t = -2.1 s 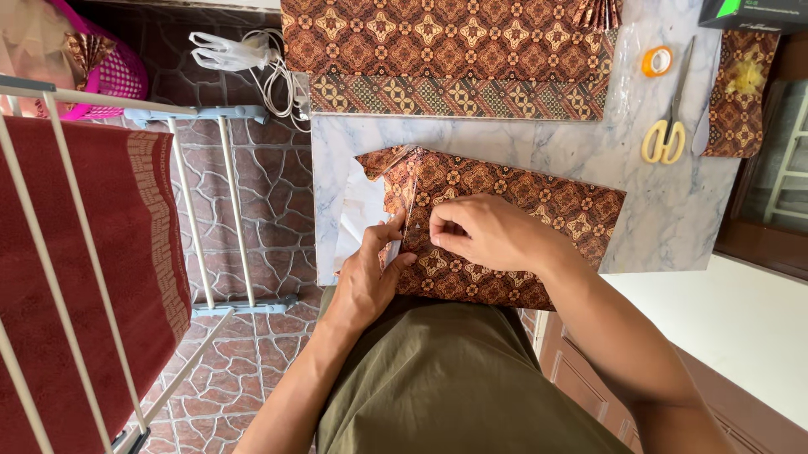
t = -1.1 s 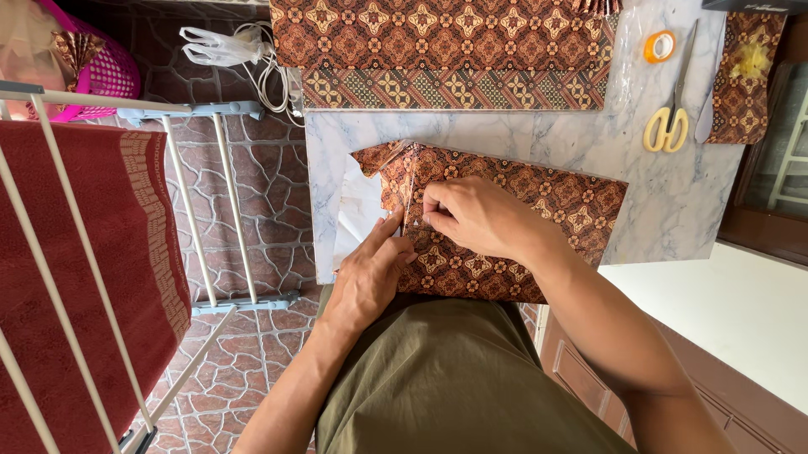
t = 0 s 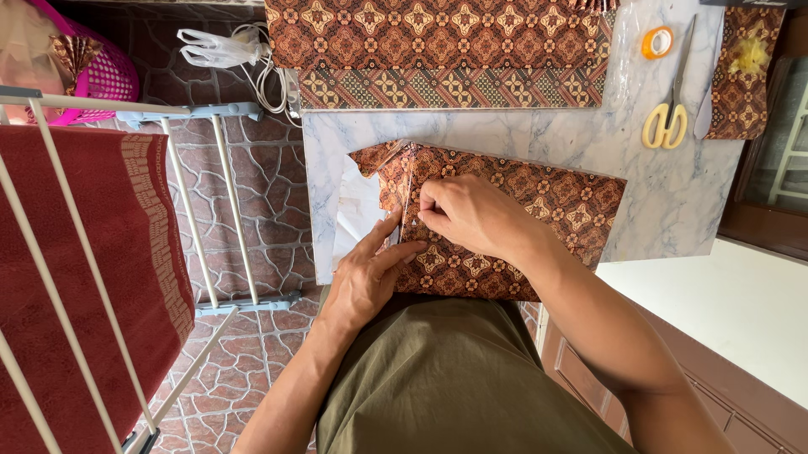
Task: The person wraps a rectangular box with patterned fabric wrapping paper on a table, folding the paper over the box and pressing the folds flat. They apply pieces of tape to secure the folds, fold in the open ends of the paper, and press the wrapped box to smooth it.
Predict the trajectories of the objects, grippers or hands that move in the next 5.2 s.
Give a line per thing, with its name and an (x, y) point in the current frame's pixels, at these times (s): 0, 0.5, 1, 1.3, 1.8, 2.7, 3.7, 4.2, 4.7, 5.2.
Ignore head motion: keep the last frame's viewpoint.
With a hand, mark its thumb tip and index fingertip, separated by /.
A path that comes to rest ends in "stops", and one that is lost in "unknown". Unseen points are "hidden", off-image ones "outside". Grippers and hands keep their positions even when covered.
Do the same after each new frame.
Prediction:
left hand: (400, 262)/(420, 243) (398, 262)/(419, 241) (403, 258)/(419, 241) (402, 258)/(418, 242) (404, 256)/(418, 240) (408, 256)/(405, 235) (404, 250)/(380, 231) (399, 262)/(419, 238) (405, 258)/(420, 239) (404, 248)/(374, 232)
right hand: (424, 214)/(435, 214) (421, 213)/(434, 212) (420, 214)/(432, 208) (420, 215)/(431, 207) (417, 209)/(434, 200) (428, 188)/(444, 182) (407, 244)/(432, 195) (421, 208)/(440, 187) (425, 211)/(436, 183) (417, 232)/(434, 192)

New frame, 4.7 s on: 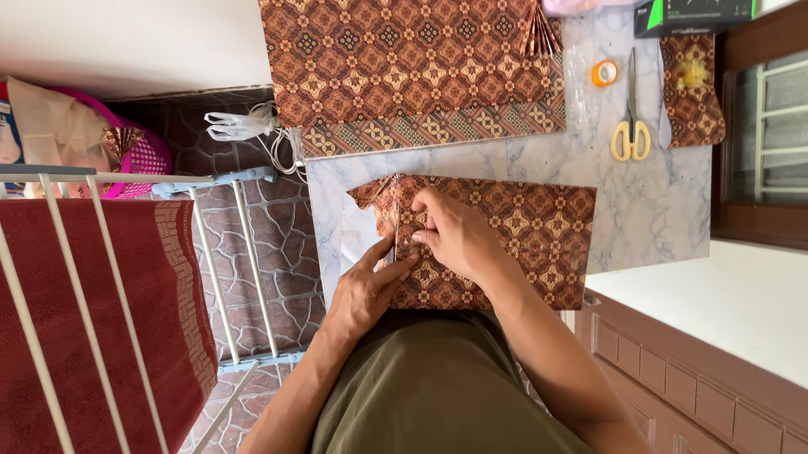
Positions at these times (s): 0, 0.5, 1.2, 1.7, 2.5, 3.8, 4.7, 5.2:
box wrapped in brown batik paper: (482, 243) (480, 239) (482, 239) (480, 241) (479, 242) (497, 236) (496, 250) (481, 243)
left hand: (403, 277)/(414, 258) (400, 268)/(371, 256) (401, 267)/(373, 252) (399, 267)/(373, 257) (399, 268)/(372, 259) (404, 261)/(389, 255) (423, 255)/(388, 245) (418, 253)/(384, 239)
right hand: (415, 232)/(422, 205) (410, 252)/(421, 213) (408, 256)/(421, 217) (412, 240)/(425, 219) (407, 255)/(422, 220) (415, 293)/(422, 246) (442, 281)/(434, 251) (409, 243)/(427, 160)

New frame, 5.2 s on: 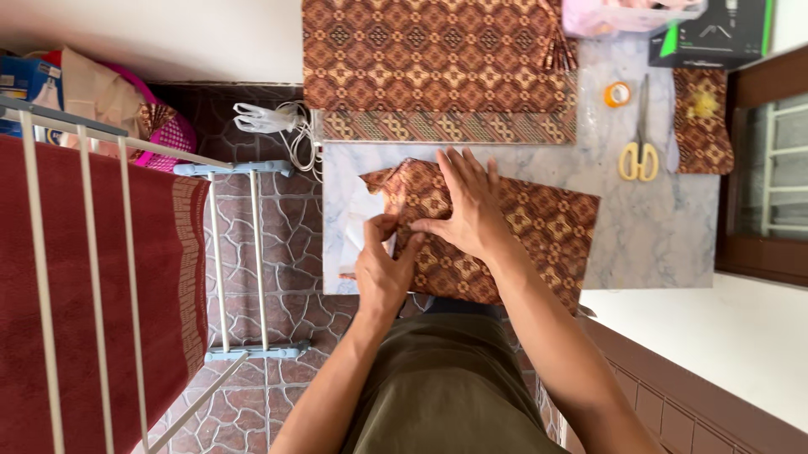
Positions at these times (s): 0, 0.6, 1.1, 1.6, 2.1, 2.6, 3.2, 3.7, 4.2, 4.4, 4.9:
box wrapped in brown batik paper: (482, 236) (481, 225) (479, 225) (480, 224) (485, 228) (484, 236) (484, 246) (425, 234) (426, 226) (440, 230) (454, 232)
left hand: (421, 235)/(391, 219) (419, 234)/(388, 220) (418, 237)/(387, 222) (412, 235)/(386, 222) (410, 241)/(381, 221) (347, 295)/(348, 296) (385, 273)/(411, 271) (356, 290)/(369, 270) (363, 283)/(347, 247) (363, 272)/(357, 235) (368, 264)/(354, 222)
right hand: (414, 228)/(443, 151) (411, 222)/(435, 154) (415, 206)/(433, 155) (407, 222)/(435, 153) (434, 191)/(443, 151) (466, 195)/(477, 163) (457, 207)/(463, 178) (491, 249)/(519, 203) (530, 279)/(561, 217) (532, 269)/(550, 223) (576, 236)/(583, 212)

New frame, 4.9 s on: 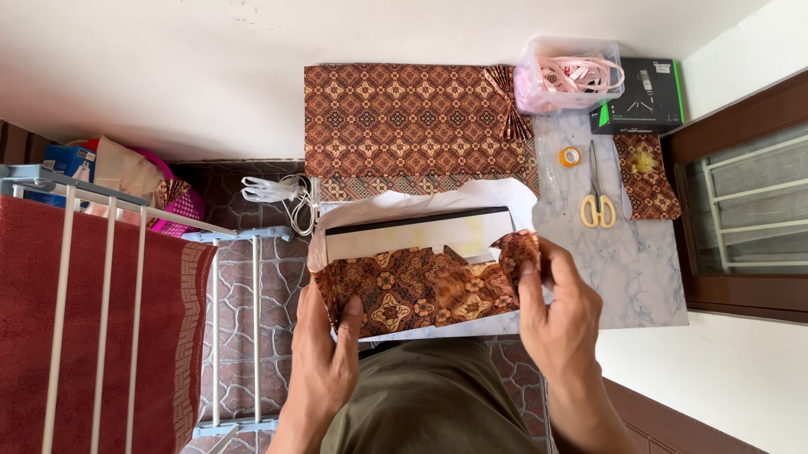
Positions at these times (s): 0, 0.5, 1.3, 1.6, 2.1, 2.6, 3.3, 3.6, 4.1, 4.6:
box wrapped in brown batik paper: (424, 265) (417, 265) (409, 267) (409, 269) (394, 263) (399, 255) (465, 201) (459, 217) (432, 223) (422, 241)
left hand: (351, 297)/(339, 262) (503, 367)/(503, 304) (495, 336)/(475, 258) (497, 334)/(486, 253) (492, 333)/(478, 255) (437, 380)/(440, 334) (378, 312)/(339, 240) (391, 324)/(361, 235) (382, 322)/(332, 264) (374, 310)/(345, 266)
right hand: (529, 261)/(534, 241) (535, 248)/(533, 268) (516, 254)/(524, 258) (514, 258)/(527, 263) (504, 276)/(515, 269) (497, 275)/(507, 260) (514, 257)/(502, 261) (516, 252)/(522, 214) (494, 312)/(516, 247) (467, 305)/(515, 239)

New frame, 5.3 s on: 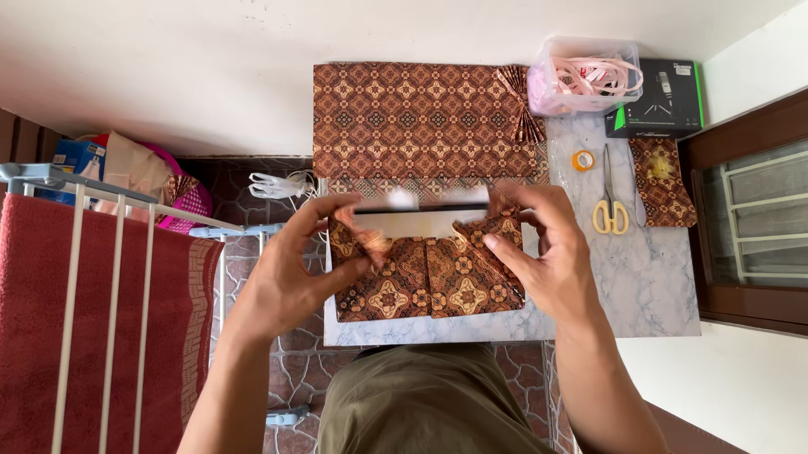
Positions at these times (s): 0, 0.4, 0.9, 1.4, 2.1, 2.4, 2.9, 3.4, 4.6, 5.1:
box wrapped in brown batik paper: (428, 259) (426, 262) (427, 269) (426, 274) (428, 272) (428, 273) (427, 280) (422, 258) (418, 251) (417, 248)
left hand: (371, 265)/(356, 202) (349, 252)/(356, 231) (364, 261)/(362, 222) (396, 260)/(381, 220) (395, 254)/(379, 220) (396, 260)/(384, 225) (367, 254)/(382, 222) (366, 235)/(346, 195) (449, 254)/(444, 242) (462, 266)/(466, 242)
right hand: (487, 239)/(502, 195) (495, 242)/(490, 228) (491, 257)/(488, 234) (461, 254)/(468, 204) (450, 240)/(468, 205) (494, 228)/(481, 203) (471, 246)/(467, 220) (481, 217)/(479, 204) (475, 233)/(489, 223) (476, 246)/(489, 230)

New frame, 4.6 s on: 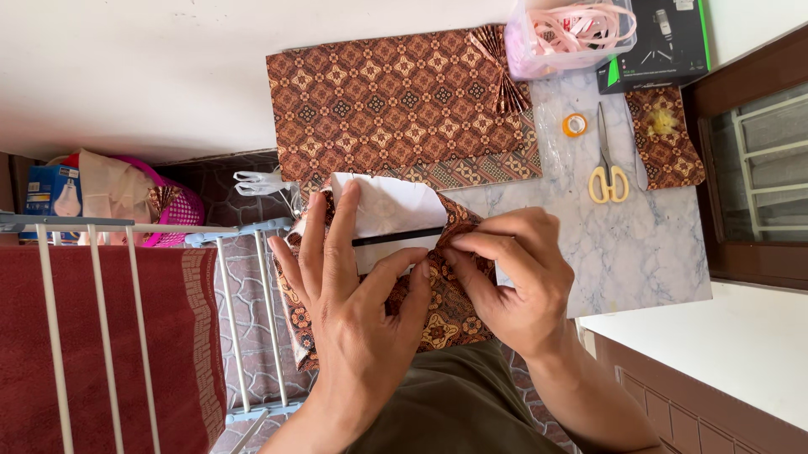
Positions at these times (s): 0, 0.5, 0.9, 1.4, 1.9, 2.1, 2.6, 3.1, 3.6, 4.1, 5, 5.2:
box wrapped in brown batik paper: (389, 271) (386, 271) (384, 274) (383, 274) (383, 274) (383, 276) (383, 278) (381, 279) (381, 277) (378, 279) (376, 275) (366, 267)
small piece of clear tape: hidden hidden hidden hidden hidden hidden hidden hidden hidden hidden (495, 234) (523, 221)
left hand: (423, 271)/(416, 258) (437, 284)/(439, 258) (443, 287)/(448, 260) (446, 278)/(440, 265) (448, 274)/(442, 261) (449, 274)/(441, 262) (446, 271)/(436, 268) (442, 268)/(427, 267) (435, 260)/(422, 261) (438, 267)/(423, 264) (417, 242)/(408, 248) (401, 251)/(395, 249)
right hand: (450, 243)/(461, 235) (450, 260)/(460, 245) (456, 264)/(464, 250) (462, 263)/(464, 247) (459, 258)/(469, 253) (459, 260)/(467, 255) (454, 260)/(464, 256) (465, 260)/(468, 255) (471, 256)/(476, 254) (454, 262)/(463, 247) (501, 227)/(497, 231) (531, 225)/(529, 221)

